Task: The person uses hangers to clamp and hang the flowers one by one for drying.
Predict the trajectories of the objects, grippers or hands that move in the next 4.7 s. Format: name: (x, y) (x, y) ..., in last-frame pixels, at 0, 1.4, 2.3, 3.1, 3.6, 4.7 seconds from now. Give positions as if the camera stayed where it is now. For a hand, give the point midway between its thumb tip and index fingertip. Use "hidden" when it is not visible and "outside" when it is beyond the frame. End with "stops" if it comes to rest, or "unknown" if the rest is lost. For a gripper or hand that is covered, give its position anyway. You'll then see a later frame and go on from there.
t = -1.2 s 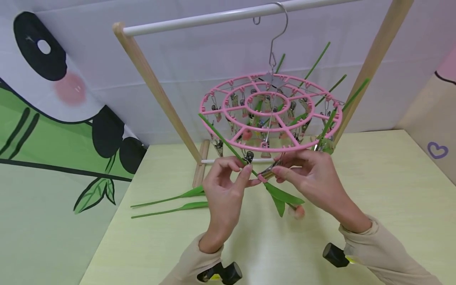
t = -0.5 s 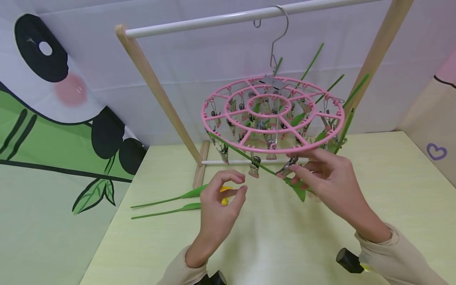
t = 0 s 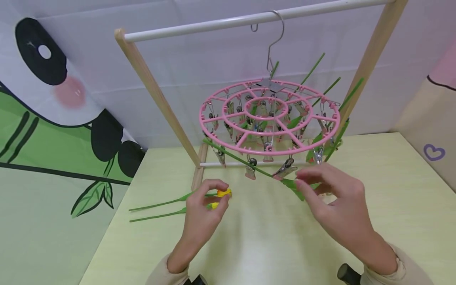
pink tulip: (276, 178) (268, 169) (305, 171) (320, 170) (337, 176) (337, 176)
left hand: (222, 192) (198, 199) (184, 204) (171, 207) (166, 212) (164, 215)
right hand: (285, 180) (249, 191) (267, 177) (281, 162) (278, 165) (263, 170)

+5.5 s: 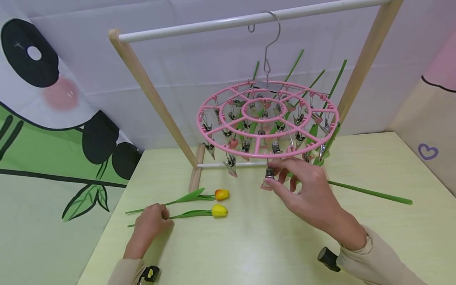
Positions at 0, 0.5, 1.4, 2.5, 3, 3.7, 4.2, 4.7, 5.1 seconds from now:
yellow tulip: (178, 216) (178, 217) (177, 210) (183, 204) (185, 203) (190, 203) (194, 205) (201, 204) (205, 205)
left hand: (162, 220) (162, 220) (158, 212) (162, 204) (166, 202) (172, 202) (177, 202) (185, 202) (192, 202)
right hand: (260, 175) (261, 174) (263, 175) (269, 174) (271, 174) (272, 172) (282, 168) (290, 167) (292, 167)

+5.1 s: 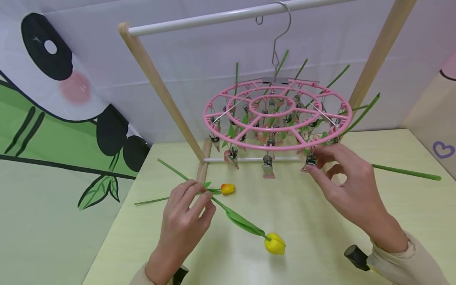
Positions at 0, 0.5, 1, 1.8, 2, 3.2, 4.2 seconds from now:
yellow tulip: (216, 200) (220, 200) (225, 201) (242, 207) (245, 208) (251, 205) (246, 201)
left hand: (202, 197) (205, 196) (212, 199) (229, 201) (233, 202) (242, 202) (241, 201)
right hand: (302, 162) (306, 164) (286, 180) (243, 215) (241, 217) (247, 215) (284, 171)

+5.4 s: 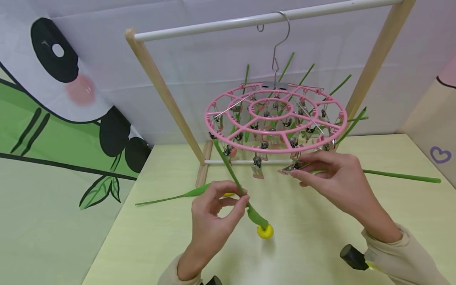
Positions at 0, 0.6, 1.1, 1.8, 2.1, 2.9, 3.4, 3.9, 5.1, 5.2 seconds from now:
yellow tulip: (244, 197) (247, 194) (254, 189) (269, 181) (275, 176) (283, 174) (294, 172) (298, 169) (310, 160) (311, 159)
left hand: (237, 194) (240, 189) (245, 184) (260, 175) (267, 172) (277, 167) (279, 173) (256, 185) (217, 191) (215, 191)
right hand: (289, 168) (294, 169) (301, 169) (304, 170) (304, 170) (300, 171) (306, 160) (311, 171) (283, 181) (284, 179)

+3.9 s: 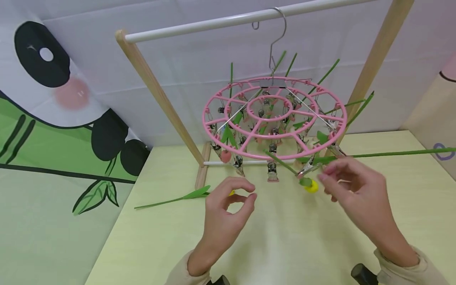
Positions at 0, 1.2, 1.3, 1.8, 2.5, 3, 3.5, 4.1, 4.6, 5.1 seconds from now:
yellow tulip: (296, 173) (305, 167) (306, 167) (321, 169) (346, 173) stops
left hand: (248, 192) (211, 196) (209, 196) (199, 195) (180, 196) (173, 199) (172, 204) stops
right hand: (310, 176) (278, 187) (279, 186) (282, 173) (284, 167) (287, 170) (289, 171) (289, 171) (290, 174) (290, 176)

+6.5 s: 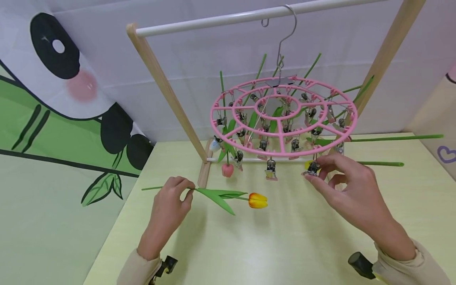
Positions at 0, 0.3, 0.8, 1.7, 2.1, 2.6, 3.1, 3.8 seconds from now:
orange-yellow tulip: (204, 192) (207, 190) (215, 191) (223, 194) (227, 197) (235, 201) (244, 204) (262, 209)
left hand: (187, 190) (190, 189) (198, 188) (205, 189) (210, 192) (219, 195) (231, 197) (256, 206)
right hand: (301, 172) (301, 173) (300, 176) (308, 179) (301, 180) (289, 184) (280, 188) (253, 210)

